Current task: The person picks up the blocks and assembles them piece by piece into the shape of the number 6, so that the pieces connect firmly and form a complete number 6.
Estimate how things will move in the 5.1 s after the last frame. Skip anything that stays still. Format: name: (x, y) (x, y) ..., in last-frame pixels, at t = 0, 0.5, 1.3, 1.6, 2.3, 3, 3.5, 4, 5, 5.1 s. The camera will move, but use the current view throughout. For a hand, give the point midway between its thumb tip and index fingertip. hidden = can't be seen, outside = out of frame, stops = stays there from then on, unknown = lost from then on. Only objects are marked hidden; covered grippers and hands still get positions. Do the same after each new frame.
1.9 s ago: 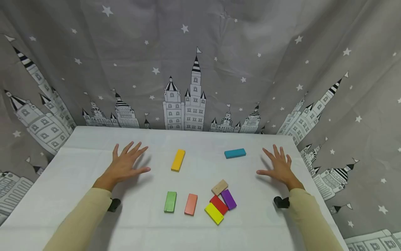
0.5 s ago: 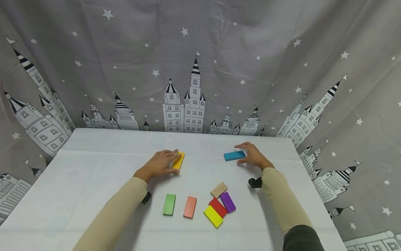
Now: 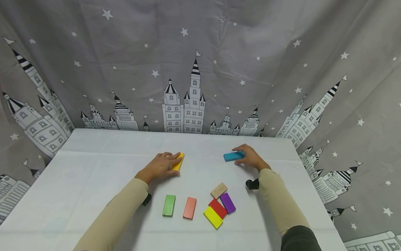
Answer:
blue block: (234, 156) (234, 157) (224, 154) (217, 152) (201, 150) (191, 149) stops
right hand: (226, 156) (226, 156) (217, 154) (210, 152) (195, 150) (184, 149) (182, 150) (182, 149) (201, 157) (202, 161)

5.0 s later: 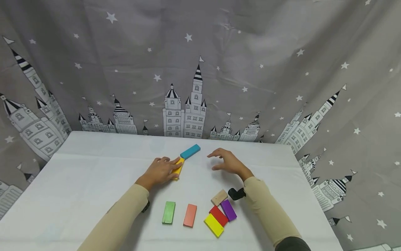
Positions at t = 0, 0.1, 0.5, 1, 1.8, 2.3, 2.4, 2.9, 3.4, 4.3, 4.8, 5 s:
natural wood block: (219, 197) (219, 197) (219, 197) (220, 198) (220, 197) (218, 196) (217, 195) (212, 191) (206, 187) (189, 183) (184, 184) (184, 184)
right hand: (202, 162) (203, 167) (208, 189) (209, 196) (211, 197) (210, 195) (209, 195) (205, 192) (199, 186) (181, 182) (177, 183) (177, 183)

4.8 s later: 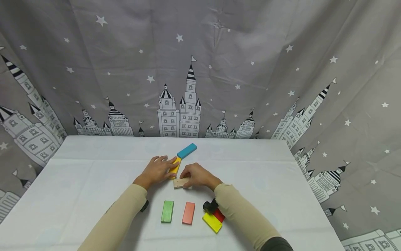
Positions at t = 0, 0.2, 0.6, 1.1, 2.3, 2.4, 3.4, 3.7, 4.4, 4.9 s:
purple block: (227, 204) (227, 204) (227, 204) (227, 204) (227, 204) (227, 204) (228, 203) (227, 203) (219, 192) (211, 188)
right hand: (174, 182) (174, 182) (174, 182) (174, 183) (197, 183) (200, 185) (218, 203) (218, 201) (211, 191) (203, 187)

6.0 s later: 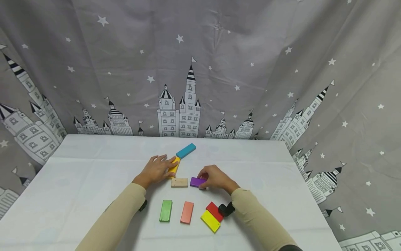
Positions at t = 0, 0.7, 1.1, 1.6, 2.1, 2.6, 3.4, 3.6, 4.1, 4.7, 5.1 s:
red block: (215, 212) (215, 212) (215, 212) (215, 212) (215, 212) (215, 212) (216, 212) (216, 212) (215, 205) (212, 198) (211, 196)
right hand: (191, 182) (189, 182) (189, 182) (191, 182) (200, 193) (206, 208) (206, 211) (206, 211) (206, 204) (203, 196) (202, 195)

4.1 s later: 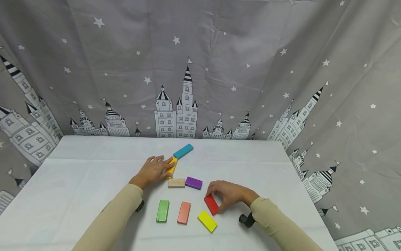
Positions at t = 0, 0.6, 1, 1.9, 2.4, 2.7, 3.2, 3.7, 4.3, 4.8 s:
red block: (212, 205) (208, 198) (207, 196) (206, 195) (205, 195) (206, 192) stops
bright yellow block: (207, 222) (207, 222) (207, 222) (207, 222) (207, 222) (207, 222) (207, 222) (207, 222) (203, 220) (198, 213)
right hand: (203, 204) (200, 196) (199, 196) (198, 195) (198, 195) (198, 194) (195, 204) (192, 217) (188, 220) (185, 214)

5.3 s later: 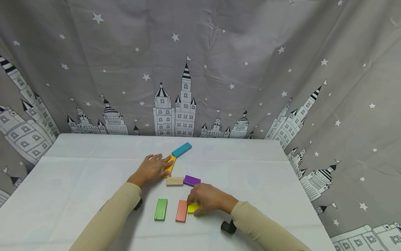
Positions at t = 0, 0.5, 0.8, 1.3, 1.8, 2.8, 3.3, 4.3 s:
salmon pink block: (182, 211) (182, 211) (182, 211) (182, 212) (177, 212) (175, 204) stops
right hand: (183, 210) (182, 209) (180, 208) (172, 213) (167, 215) (162, 205) stops

